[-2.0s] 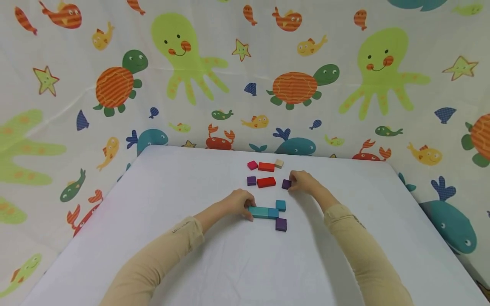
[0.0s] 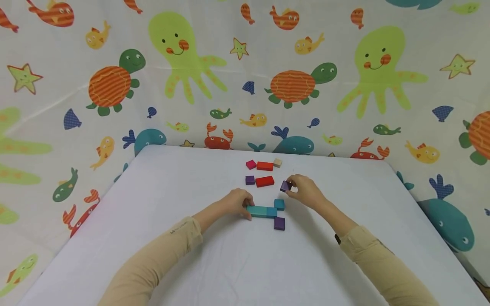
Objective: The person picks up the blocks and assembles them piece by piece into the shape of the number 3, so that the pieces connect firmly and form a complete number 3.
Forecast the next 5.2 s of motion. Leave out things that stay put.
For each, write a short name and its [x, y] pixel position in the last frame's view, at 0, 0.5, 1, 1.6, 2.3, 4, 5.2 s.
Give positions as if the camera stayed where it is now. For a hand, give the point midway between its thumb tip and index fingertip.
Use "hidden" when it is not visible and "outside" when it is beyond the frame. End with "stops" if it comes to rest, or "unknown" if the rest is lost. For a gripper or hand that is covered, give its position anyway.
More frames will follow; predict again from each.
purple cube block: [286, 186] [282, 200] [278, 210] [275, 226] [276, 236] hidden [276, 235]
right hand: [282, 189] [279, 204] [275, 214] [274, 231] [274, 241] unknown

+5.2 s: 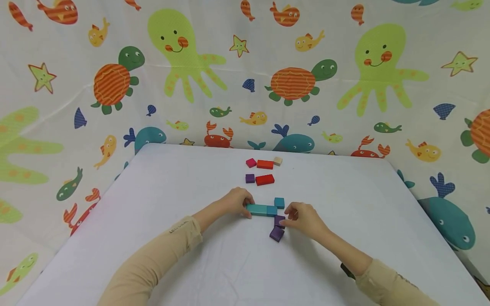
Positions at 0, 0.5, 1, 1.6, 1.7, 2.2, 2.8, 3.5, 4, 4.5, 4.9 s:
left hand: [250, 212] [250, 213] [252, 208] [249, 188] [248, 183] [246, 176] [248, 178] [247, 179] [247, 181] [244, 180] [242, 181]
right hand: [279, 221] [279, 201] [275, 186] [269, 179] stops

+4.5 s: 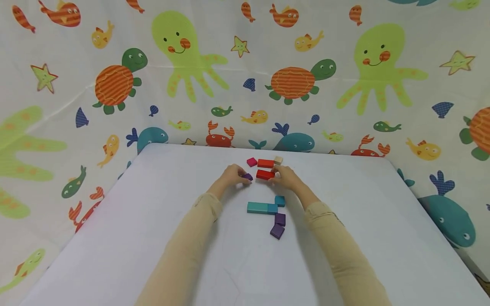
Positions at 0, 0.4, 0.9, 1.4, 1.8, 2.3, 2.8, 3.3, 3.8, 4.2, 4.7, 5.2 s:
purple cube block: [248, 177] [246, 178] [248, 187] [247, 197] [244, 207] [239, 218] [237, 224] [238, 227] [240, 228] stops
red rectangular block: [266, 175] [269, 176] [270, 187] [266, 195] [262, 208] [259, 221] [256, 228] [256, 234] [257, 236] stops
left hand: [244, 179] [243, 180] [247, 189] [246, 200] [242, 210] [236, 221] [234, 227] [235, 230] [237, 231] stops
right hand: [266, 177] [269, 178] [271, 190] [266, 200] [263, 214] [260, 225] [257, 234] [257, 238] [258, 240] [259, 241] stops

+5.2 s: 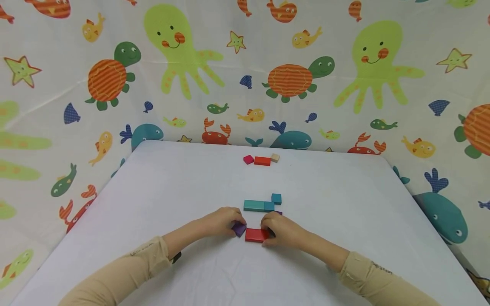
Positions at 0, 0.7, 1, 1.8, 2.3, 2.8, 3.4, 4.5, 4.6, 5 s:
left hand: [236, 232] [237, 232] [237, 232] [238, 232] [239, 230] [237, 233] [239, 231] [250, 207] stops
right hand: [258, 241] [258, 240] [257, 239] [260, 239] [261, 227] [266, 209] [272, 201] [273, 187] [274, 186] [277, 177]

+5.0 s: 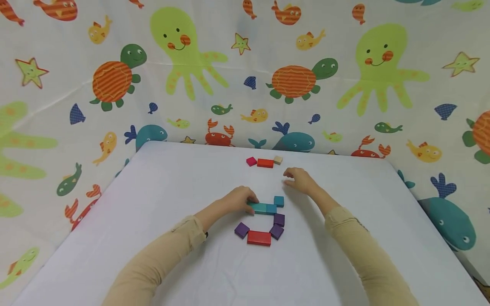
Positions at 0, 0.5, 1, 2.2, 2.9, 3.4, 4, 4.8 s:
natural wood cube block: [278, 160] [278, 160] [278, 160] [278, 160] [277, 162] [279, 166] [276, 174] [276, 188]
right hand: [280, 179] [283, 168] [280, 159] [276, 162] [276, 163] [277, 166] [276, 174] [273, 188]

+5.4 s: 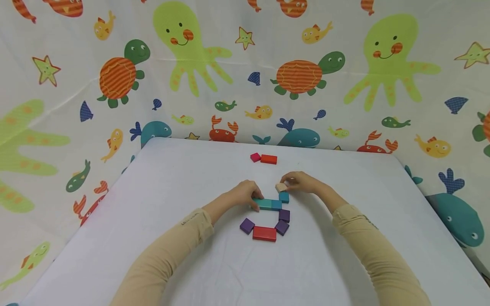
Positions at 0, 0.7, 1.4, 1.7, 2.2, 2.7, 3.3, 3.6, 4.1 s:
left hand: [258, 206] [257, 205] [257, 205] [258, 205] [258, 205] [259, 206] [260, 202] [257, 193] [252, 177]

